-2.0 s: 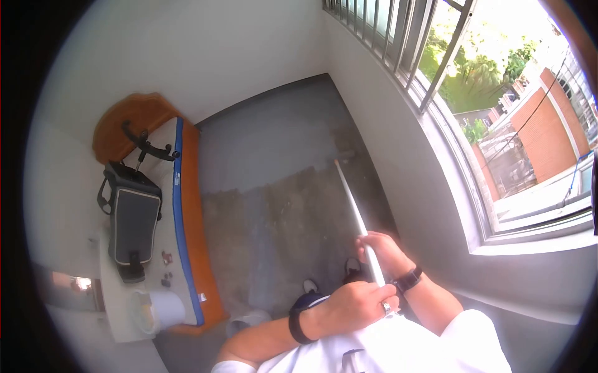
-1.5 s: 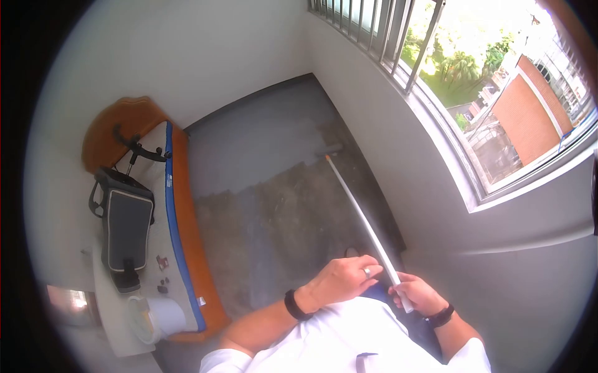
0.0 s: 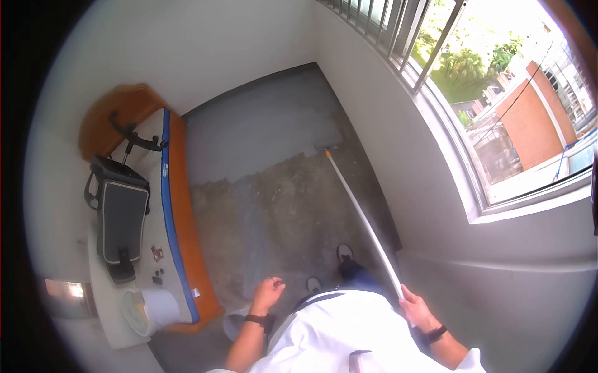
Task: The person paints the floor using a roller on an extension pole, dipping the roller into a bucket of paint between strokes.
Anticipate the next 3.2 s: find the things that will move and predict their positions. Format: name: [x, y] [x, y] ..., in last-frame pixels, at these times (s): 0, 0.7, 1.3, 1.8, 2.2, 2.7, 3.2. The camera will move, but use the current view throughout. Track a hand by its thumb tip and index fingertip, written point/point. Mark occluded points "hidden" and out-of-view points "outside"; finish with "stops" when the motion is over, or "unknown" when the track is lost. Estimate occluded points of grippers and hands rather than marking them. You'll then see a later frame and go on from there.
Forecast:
paint roller on white extension pole: [359, 209] [358, 175] [364, 226] [357, 177] [359, 160] [341, 137] [314, 144]
left hand: [283, 285]/[279, 280] [278, 304]/[273, 300] [277, 301]/[273, 295] [287, 303]/[282, 299] [294, 280]/[288, 276] [323, 245]/[315, 233] [345, 185]/[340, 180]
right hand: [401, 299]/[404, 282] [398, 239]/[397, 228] [408, 295]/[407, 280] [393, 231]/[390, 225] [393, 211]/[390, 205] [363, 159]/[361, 164] [323, 164]/[319, 179]

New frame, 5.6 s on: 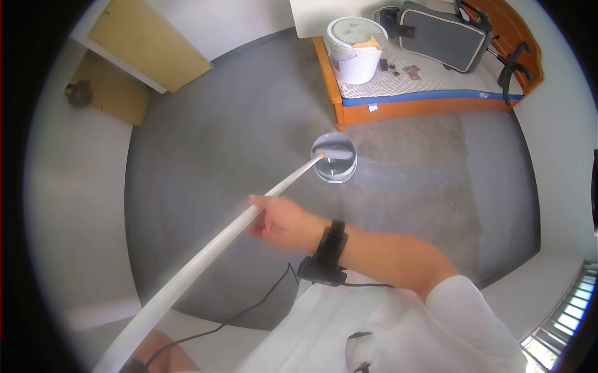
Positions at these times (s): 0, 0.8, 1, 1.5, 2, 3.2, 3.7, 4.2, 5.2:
paint roller on white extension pole: [256, 209] [262, 197] [257, 200] [264, 194] [268, 196] hidden hidden [524, 316] [507, 346]
right hand: [251, 197]/[249, 203] [268, 184]/[263, 192] [272, 185]/[264, 193] stops

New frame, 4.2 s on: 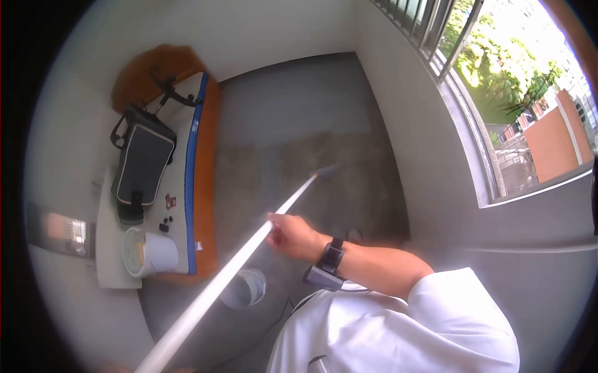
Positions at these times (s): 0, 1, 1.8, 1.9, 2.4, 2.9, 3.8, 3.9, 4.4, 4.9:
paint roller on white extension pole: [267, 227] [395, 156] [410, 180] [414, 179] [416, 178] [403, 148] [413, 170] [412, 165] [407, 159] [401, 141]
right hand: [279, 204]/[281, 210] [419, 210]/[412, 212] [436, 262]/[438, 248] [442, 261]/[443, 247] [446, 256]/[447, 243] [442, 213]/[442, 204] [450, 248]/[450, 237] [449, 239]/[449, 228] [447, 232]/[447, 222] [441, 201]/[441, 192]

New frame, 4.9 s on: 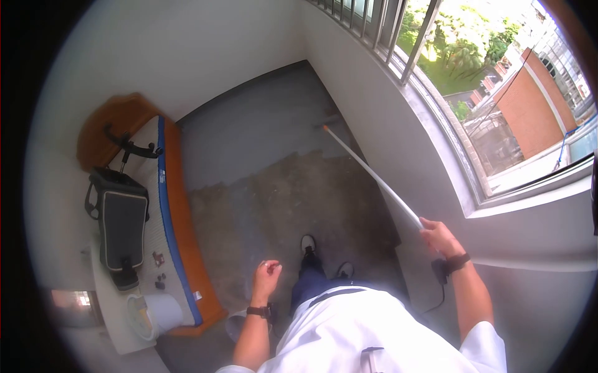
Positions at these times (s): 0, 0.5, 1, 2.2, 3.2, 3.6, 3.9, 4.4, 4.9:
paint roller on white extension pole: [370, 173] [361, 159] [352, 145] [359, 159] [359, 161] [344, 139] [335, 127] [333, 129] [323, 106]
right hand: [424, 232]/[423, 219] [413, 214]/[412, 202] [402, 191]/[401, 182] [410, 224]/[411, 212] [408, 221]/[409, 210] [390, 187]/[391, 178] [377, 169]/[377, 161] [375, 170]/[376, 161] [363, 138]/[363, 133]

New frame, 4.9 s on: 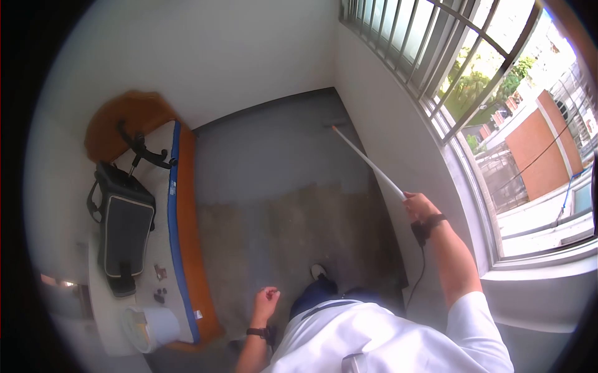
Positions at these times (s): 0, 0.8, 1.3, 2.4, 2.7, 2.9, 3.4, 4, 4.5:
paint roller on white extension pole: [367, 160] [352, 113] [350, 99] [373, 205] [371, 207] [371, 215] [366, 190] [343, 126] [336, 112]
left hand: [278, 292]/[275, 289] [272, 239]/[269, 238] [279, 219]/[275, 219] [277, 303]/[273, 300] [279, 311]/[276, 307] [283, 317]/[279, 313] [285, 307]/[282, 304] [281, 289]/[277, 289] [295, 252]/[290, 251]
right hand: [404, 202]/[403, 194] [383, 148]/[380, 141] [379, 127]/[377, 124] [405, 268]/[405, 270] [396, 269]/[395, 270] [397, 279]/[397, 278] [399, 246]/[400, 249] [371, 167]/[376, 171] [352, 142]/[353, 146]

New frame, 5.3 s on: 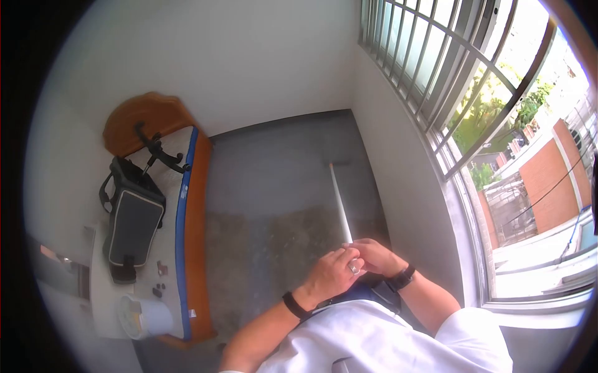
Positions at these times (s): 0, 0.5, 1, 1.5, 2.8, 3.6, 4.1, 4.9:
paint roller on white extension pole: [339, 202] [334, 222] [336, 155] [335, 108] [328, 159] [306, 147] [308, 116] [304, 89]
left hand: [361, 269]/[361, 261] [372, 303]/[360, 300] [378, 202]/[369, 201] [359, 125]/[354, 127] [355, 190]/[350, 191] [308, 187]/[303, 186] [311, 130]/[308, 132] [297, 92]/[297, 99]
right hand: [348, 241]/[342, 250] [330, 228]/[331, 233] [334, 175]/[334, 180] [336, 128]/[332, 136] [326, 171]/[323, 177] [300, 171]/[299, 172] [304, 137]/[299, 143] [350, 165]/[346, 171]

